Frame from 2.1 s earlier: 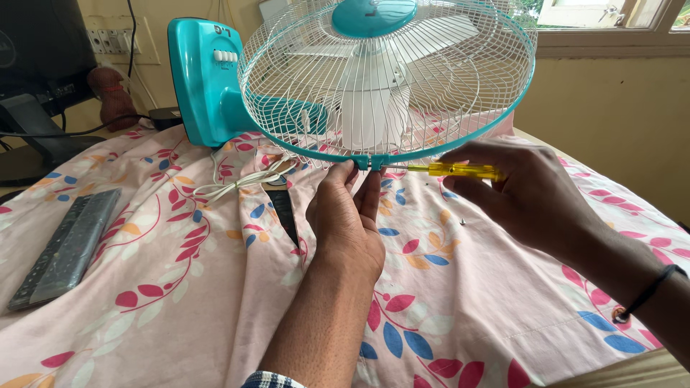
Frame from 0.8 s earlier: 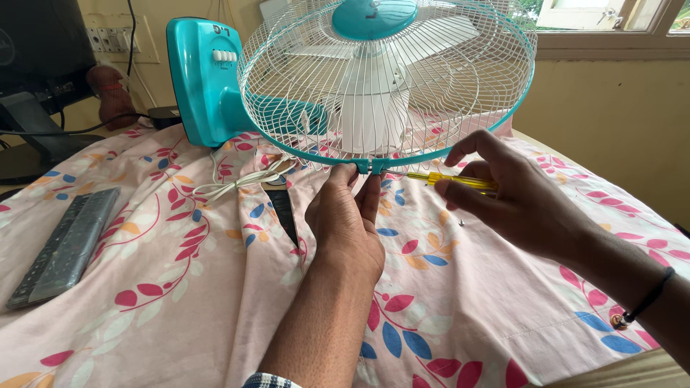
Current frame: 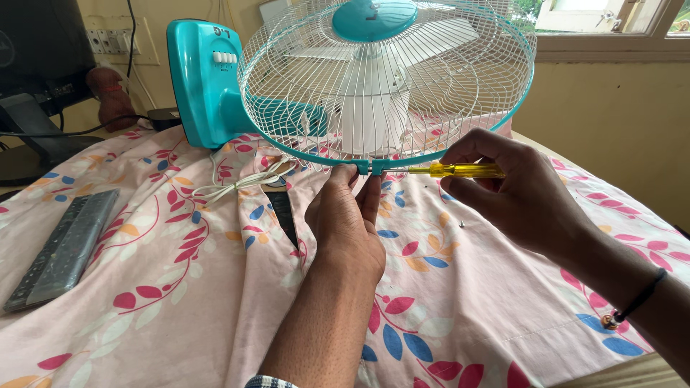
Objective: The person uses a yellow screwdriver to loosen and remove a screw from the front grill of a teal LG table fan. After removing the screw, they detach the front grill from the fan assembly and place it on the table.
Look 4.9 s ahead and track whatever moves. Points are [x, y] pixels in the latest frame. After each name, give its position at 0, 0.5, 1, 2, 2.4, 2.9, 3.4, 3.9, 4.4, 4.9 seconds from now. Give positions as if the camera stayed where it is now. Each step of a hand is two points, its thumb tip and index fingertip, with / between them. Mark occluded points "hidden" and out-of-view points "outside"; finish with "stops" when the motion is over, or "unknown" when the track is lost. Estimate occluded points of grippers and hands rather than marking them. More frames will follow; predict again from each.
right hand: [444, 185]/[449, 171] [449, 177]/[449, 177] [441, 184]/[443, 172] [447, 179]/[451, 188] [446, 182]/[444, 169] [454, 170]/[460, 182] [446, 188]/[446, 183] [450, 176]/[447, 172] [446, 183]/[441, 175] [448, 176]/[444, 165]

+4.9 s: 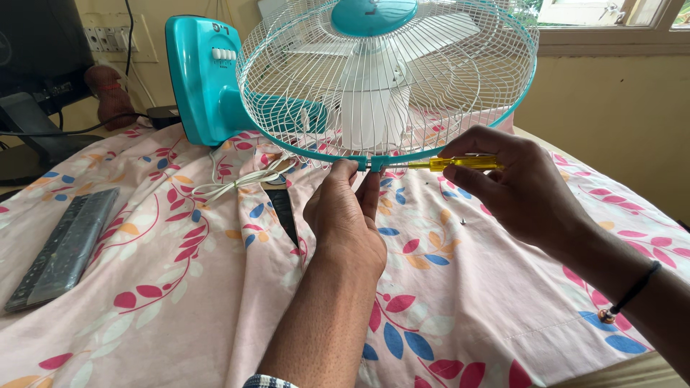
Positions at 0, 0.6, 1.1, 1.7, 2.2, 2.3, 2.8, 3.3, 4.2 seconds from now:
right hand: [449, 173]/[445, 162] [448, 172]/[448, 174] [442, 178]/[449, 164] [447, 173]/[446, 158] [450, 171]/[451, 179] [450, 172]/[452, 170] [447, 172]/[449, 158] [453, 174]/[451, 170] [449, 176]/[447, 166]

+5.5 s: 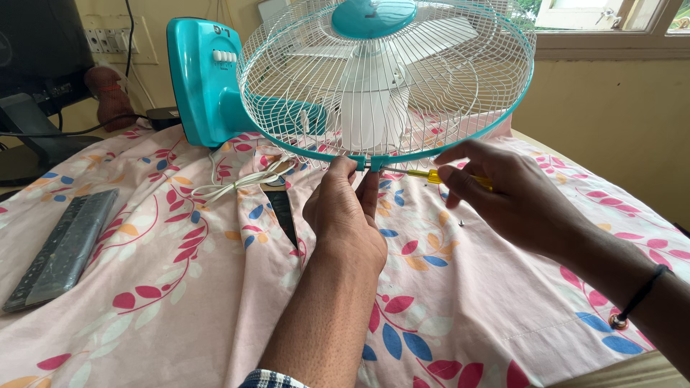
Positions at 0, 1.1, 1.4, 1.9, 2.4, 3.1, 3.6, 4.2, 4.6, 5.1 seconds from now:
right hand: [442, 171]/[436, 167] [446, 183]/[445, 168] [439, 178]/[443, 162] [445, 180]/[444, 168] [452, 165]/[451, 159] [443, 189]/[448, 174] [456, 175]/[454, 177] [451, 187]/[445, 187] [450, 183]/[439, 171] [450, 175]/[446, 173]

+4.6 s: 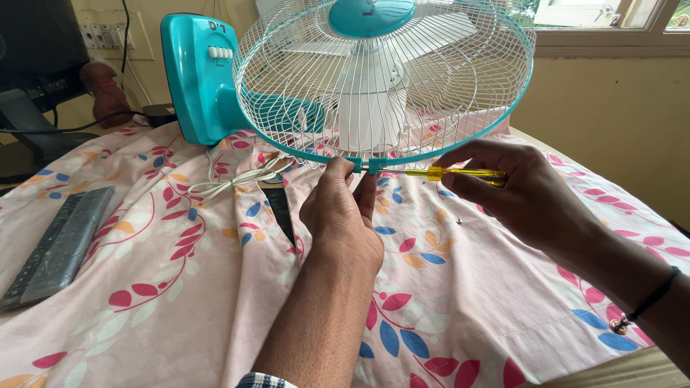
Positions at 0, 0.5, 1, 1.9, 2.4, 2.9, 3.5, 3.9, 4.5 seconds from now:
right hand: [448, 180]/[437, 168] [448, 173]/[444, 171] [449, 176]/[440, 178] [449, 179]/[437, 197] [441, 193]/[437, 171] [445, 195]/[435, 187] [447, 188]/[443, 189] [450, 198]/[441, 173] [452, 193]/[444, 170]

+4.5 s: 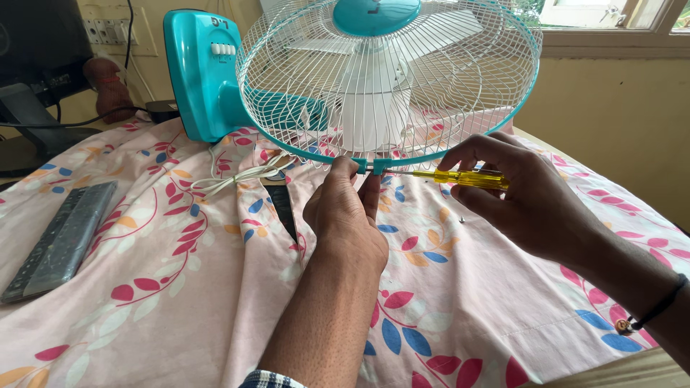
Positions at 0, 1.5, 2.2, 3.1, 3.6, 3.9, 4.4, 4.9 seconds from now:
right hand: [455, 191]/[447, 168] [459, 184]/[441, 161] [461, 190]/[445, 171] [461, 170]/[442, 178] [459, 184]/[446, 176] [458, 184]/[447, 169] [457, 171]/[457, 192] [452, 180]/[450, 166]

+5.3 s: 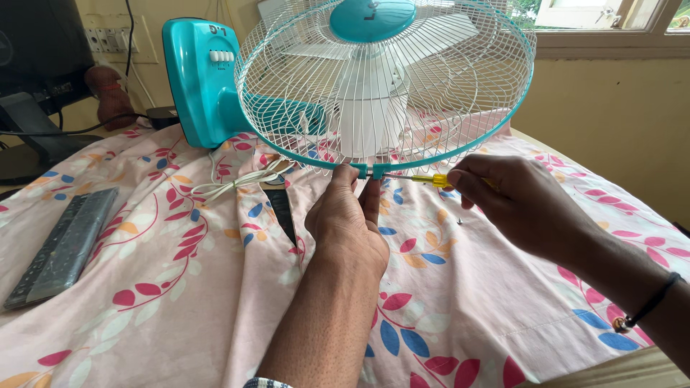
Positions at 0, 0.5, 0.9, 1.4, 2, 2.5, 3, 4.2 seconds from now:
right hand: [453, 178]/[455, 184] [454, 187]/[449, 172] [450, 191]/[446, 174] [452, 181]/[449, 177] [453, 179]/[446, 169] [448, 196]/[446, 178] [450, 190]/[443, 175] [455, 196]/[443, 173]

